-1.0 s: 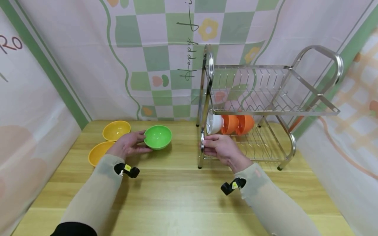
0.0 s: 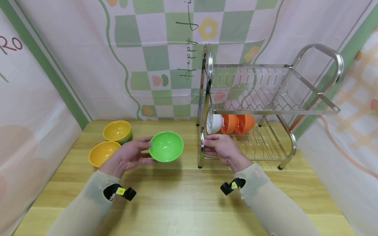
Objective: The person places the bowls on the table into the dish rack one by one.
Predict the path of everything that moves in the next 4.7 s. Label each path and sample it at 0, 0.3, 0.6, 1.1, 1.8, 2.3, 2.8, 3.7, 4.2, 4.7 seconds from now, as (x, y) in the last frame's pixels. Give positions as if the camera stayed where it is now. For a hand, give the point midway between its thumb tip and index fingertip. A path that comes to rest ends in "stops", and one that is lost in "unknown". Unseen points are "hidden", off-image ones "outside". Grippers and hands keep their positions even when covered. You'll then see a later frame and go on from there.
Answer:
green bowl: (166, 147) (169, 151) (172, 152) (177, 153) (181, 154) (183, 155) (186, 156) (190, 156) (202, 153) (222, 143)
left hand: (162, 140) (165, 144) (167, 145) (173, 145) (175, 145) (178, 146) (181, 146) (185, 147) (184, 134) (194, 133)
right hand: (210, 140) (210, 140) (210, 141) (210, 140) (224, 132) (213, 144) (208, 147) (211, 149) (224, 147) (244, 140)

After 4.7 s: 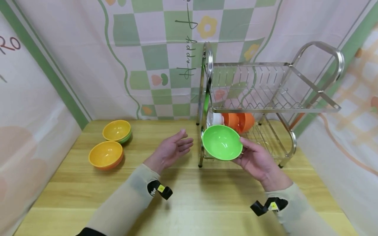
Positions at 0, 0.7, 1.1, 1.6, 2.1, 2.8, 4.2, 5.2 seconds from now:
green bowl: (222, 142) (236, 138) (242, 136) (253, 130) (264, 124) (266, 119) hidden (256, 123)
left hand: (194, 132) (209, 138) (212, 140) stops
right hand: (244, 139) (259, 135) (266, 133) (277, 130) (288, 123) (289, 112) unknown

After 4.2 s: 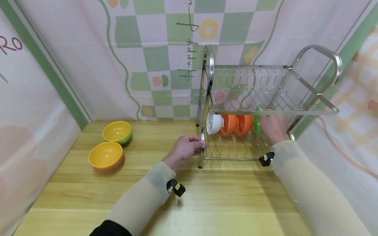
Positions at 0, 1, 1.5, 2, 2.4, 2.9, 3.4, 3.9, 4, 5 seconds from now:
left hand: (212, 143) (212, 142) (212, 142) (212, 142) (212, 143) (212, 143) (212, 143) (212, 145) (212, 145) (202, 140)

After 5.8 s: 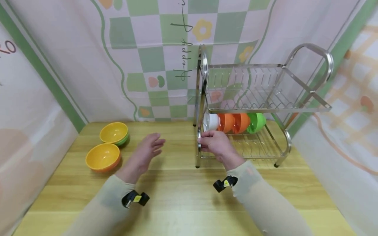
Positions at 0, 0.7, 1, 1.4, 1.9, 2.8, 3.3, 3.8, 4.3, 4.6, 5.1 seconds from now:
yellow bowl: (103, 157) (103, 157) (103, 157) (103, 157) (103, 156) (101, 156) (95, 151) (88, 147) (92, 144) (99, 142) (109, 142)
left hand: (166, 135) (83, 135) (82, 148) (90, 155) (97, 158) (96, 157) (93, 154) (85, 152) (87, 148) (92, 145) (102, 145)

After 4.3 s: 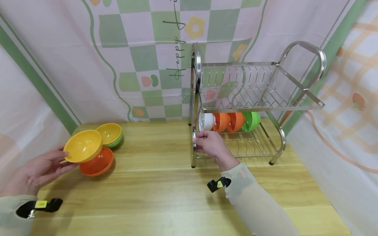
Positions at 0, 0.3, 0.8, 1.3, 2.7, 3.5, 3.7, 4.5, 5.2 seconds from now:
yellow bowl: (83, 146) (90, 145) (101, 144) (121, 147) (167, 155) (174, 158) stops
left hand: (78, 150) (83, 148) (94, 147) (115, 148) (162, 153) (169, 155) stops

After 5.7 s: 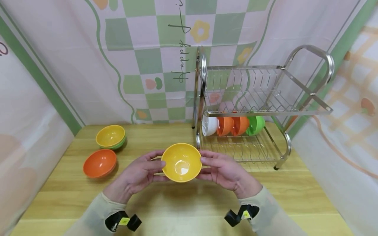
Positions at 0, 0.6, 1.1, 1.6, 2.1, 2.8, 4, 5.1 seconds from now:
yellow bowl: (182, 163) (183, 162) (186, 160) (193, 158) (224, 142) (239, 134) (228, 137) (218, 143)
left hand: (176, 158) (177, 158) (180, 157) (184, 151) (183, 142) (203, 146) (208, 150) (208, 149)
right hand: (205, 157) (204, 154) (208, 151) (215, 149) (247, 138) (263, 131) (249, 130) (229, 133)

